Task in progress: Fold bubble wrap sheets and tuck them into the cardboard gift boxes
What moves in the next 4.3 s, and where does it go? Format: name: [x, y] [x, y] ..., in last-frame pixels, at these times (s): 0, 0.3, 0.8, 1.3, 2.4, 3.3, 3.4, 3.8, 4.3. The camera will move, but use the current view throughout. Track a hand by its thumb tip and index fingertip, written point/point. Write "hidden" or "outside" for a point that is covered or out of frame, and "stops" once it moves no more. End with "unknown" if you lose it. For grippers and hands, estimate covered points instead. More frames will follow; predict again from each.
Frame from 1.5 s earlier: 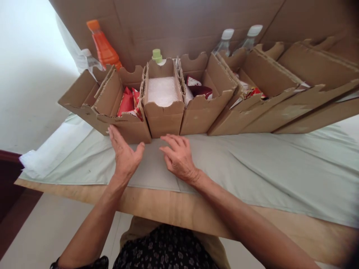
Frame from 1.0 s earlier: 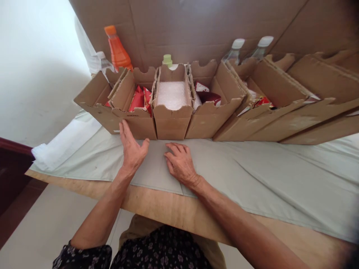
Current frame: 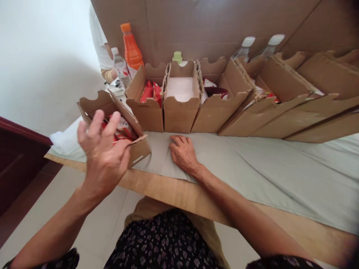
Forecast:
cardboard gift box with red snack packets: [121, 134] [144, 145] [159, 140] hidden [230, 143] [230, 143] [230, 143] [230, 143] [223, 132]
long bubble wrap sheet: [66, 138] [66, 138] [66, 138] [66, 138] [105, 132] [171, 197] [197, 192] stops
left hand: [136, 149]/[134, 147] [128, 146]/[115, 124] [114, 145]/[126, 130] [144, 140]/[145, 132] [102, 135]/[104, 135] [171, 216]/[176, 207] [168, 186]/[171, 167] [155, 136]/[144, 121] [167, 124]/[153, 112]
right hand: [172, 147]/[169, 148] [183, 154]/[178, 151] [198, 159]/[190, 143] unknown

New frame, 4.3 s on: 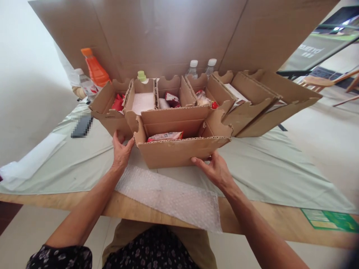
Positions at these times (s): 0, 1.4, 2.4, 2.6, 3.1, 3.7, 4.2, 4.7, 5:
cardboard gift box with red snack packets: [179, 139] [174, 132] stops
long bubble wrap sheet: [170, 197] [165, 197] [145, 190] [137, 188] [139, 187] [173, 201] [172, 193] [169, 189] [168, 190]
left hand: [136, 137]/[122, 126] [124, 174]/[120, 174] [166, 232]/[169, 215] [145, 228]/[147, 222] [147, 218]/[148, 210] [170, 246]/[173, 234] [160, 215]/[164, 207] [160, 200]/[162, 193] [163, 208]/[164, 196]
right hand: [192, 156]/[198, 150] [208, 198]/[209, 199] [167, 188]/[167, 169] [149, 182]/[150, 171] [171, 201]/[162, 201] [188, 239]/[178, 234] [185, 228]/[177, 219] [184, 208]/[178, 198] [178, 205]/[170, 197]

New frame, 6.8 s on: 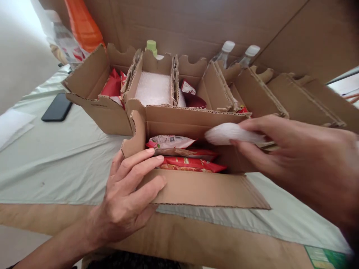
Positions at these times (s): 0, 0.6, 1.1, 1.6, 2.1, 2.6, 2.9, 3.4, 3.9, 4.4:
cardboard gift box with red snack packets: [188, 157] [184, 155] [189, 143] [219, 157] [43, 182] [19, 156] [8, 144] [63, 89] [58, 90] [58, 90]
long bubble wrap sheet: [231, 134] [205, 142] [205, 144] [205, 144] [205, 144] [205, 144] hidden hidden hidden hidden
left hand: [147, 185]/[162, 184] [150, 186]/[166, 182] [162, 182]/[148, 149] [171, 236]/[148, 178] [48, 244]/outside unknown
right hand: [240, 137]/[244, 137] [210, 146]/[209, 150] [218, 178]/[216, 162] [271, 232]/[251, 196] [105, 189]/[101, 153] [92, 155]/[92, 130] [101, 166]/[94, 147] [103, 165]/[94, 151] [98, 167]/[90, 159] [186, 186]/[188, 167]

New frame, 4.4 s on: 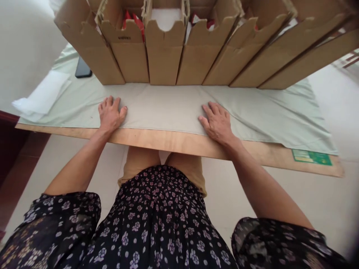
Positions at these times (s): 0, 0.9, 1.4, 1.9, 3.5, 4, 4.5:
folded bubble wrap piece: hidden hidden hidden hidden hidden outside [210, 98]
left hand: [124, 108]/[120, 99] [122, 109]/[120, 101] [123, 108]/[120, 101] [123, 109]/[121, 101] [152, 114]/[154, 108] [160, 114]/[163, 108] [205, 93]/[197, 93]

